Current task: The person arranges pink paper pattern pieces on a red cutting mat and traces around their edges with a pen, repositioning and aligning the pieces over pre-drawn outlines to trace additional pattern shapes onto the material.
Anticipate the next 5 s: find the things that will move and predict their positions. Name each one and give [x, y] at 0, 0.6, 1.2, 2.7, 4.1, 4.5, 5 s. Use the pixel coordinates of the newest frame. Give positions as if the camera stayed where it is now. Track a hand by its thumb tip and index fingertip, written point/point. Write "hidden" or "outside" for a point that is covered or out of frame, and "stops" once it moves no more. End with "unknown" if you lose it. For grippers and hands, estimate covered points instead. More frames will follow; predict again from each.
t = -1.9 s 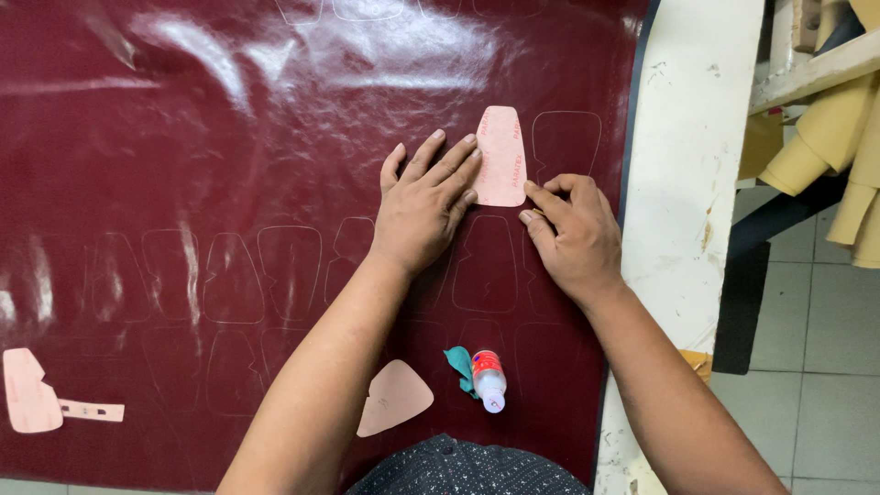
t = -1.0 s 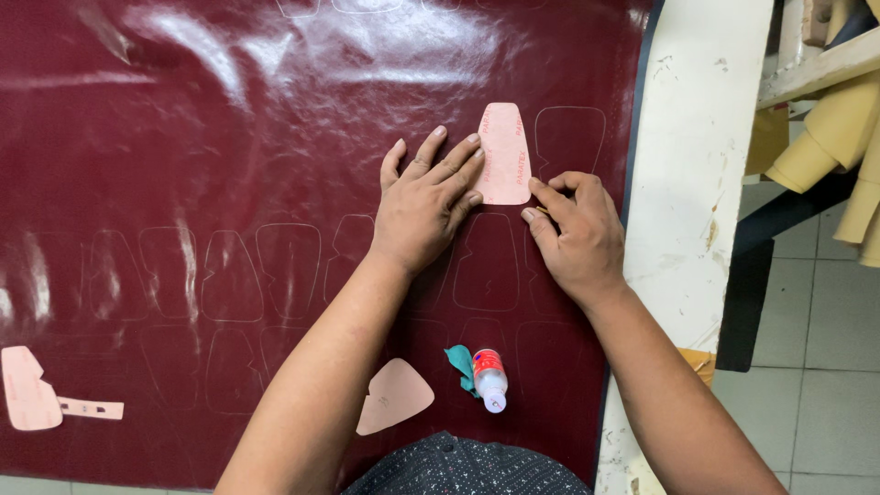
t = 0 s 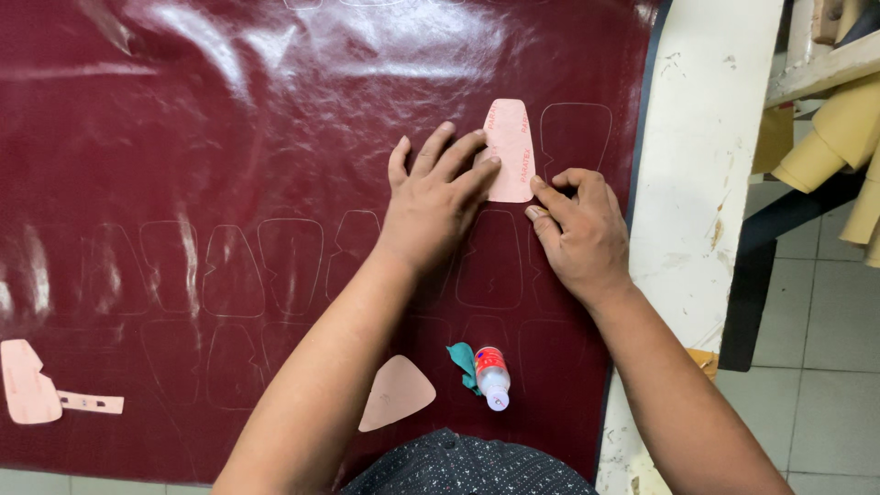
pink notched paper pattern piece: [509, 151] [502, 132] [491, 151] [509, 150] [498, 135] [443, 150] [440, 148]
thin gold tracing pen: hidden [487, 142] [484, 129] [559, 191] [562, 88] hidden hidden
left hand: [480, 197]/[492, 162] [530, 226]/[527, 191] [522, 207]/[513, 168] [476, 178]/[486, 182] [451, 172]/[447, 145] [421, 181]/[418, 139] [421, 185]/[412, 136]
right hand: [531, 211]/[534, 182] [476, 152]/[476, 157] [485, 130]/[488, 136] [549, 192]/[554, 189] [515, 114]/[530, 100] [466, 192]/[466, 171] [473, 193]/[466, 161]

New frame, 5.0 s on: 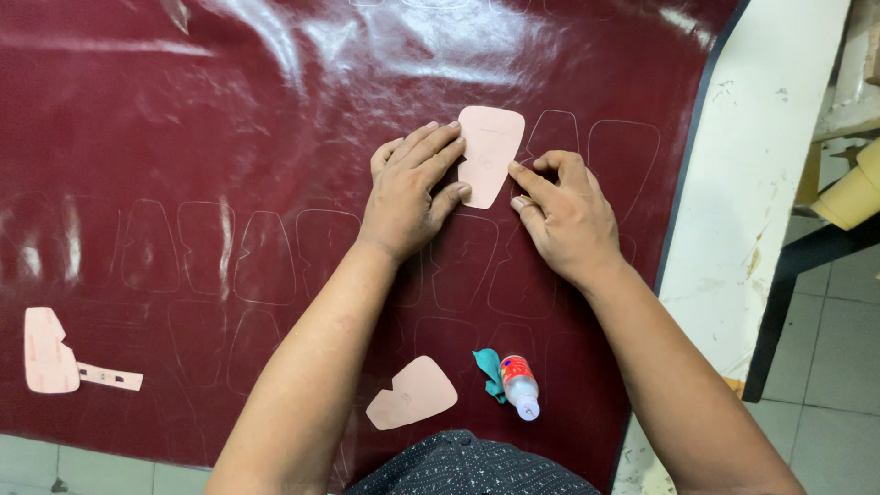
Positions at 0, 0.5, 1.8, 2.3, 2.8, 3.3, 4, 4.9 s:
pink notched paper pattern piece: [488, 155] [487, 156] [485, 154] [475, 139] [474, 139] [474, 152] [483, 137] [490, 153]
thin gold tracing pen: hidden hidden hidden [473, 151] [457, 157] [461, 130] [467, 94] [515, 195]
left hand: [465, 191]/[462, 141] [467, 190]/[460, 141] [465, 191]/[473, 158] [531, 217]/[538, 178] [530, 224]/[543, 193] [534, 205]/[544, 181] [482, 187]/[483, 175] [468, 186]/[476, 183]
right hand: [516, 203]/[512, 171] [512, 209]/[509, 181] [513, 210]/[505, 180] [467, 147]/[473, 150] [450, 156]/[460, 159] [454, 137]/[464, 143] [464, 88]/[474, 94] [506, 199]/[511, 196]

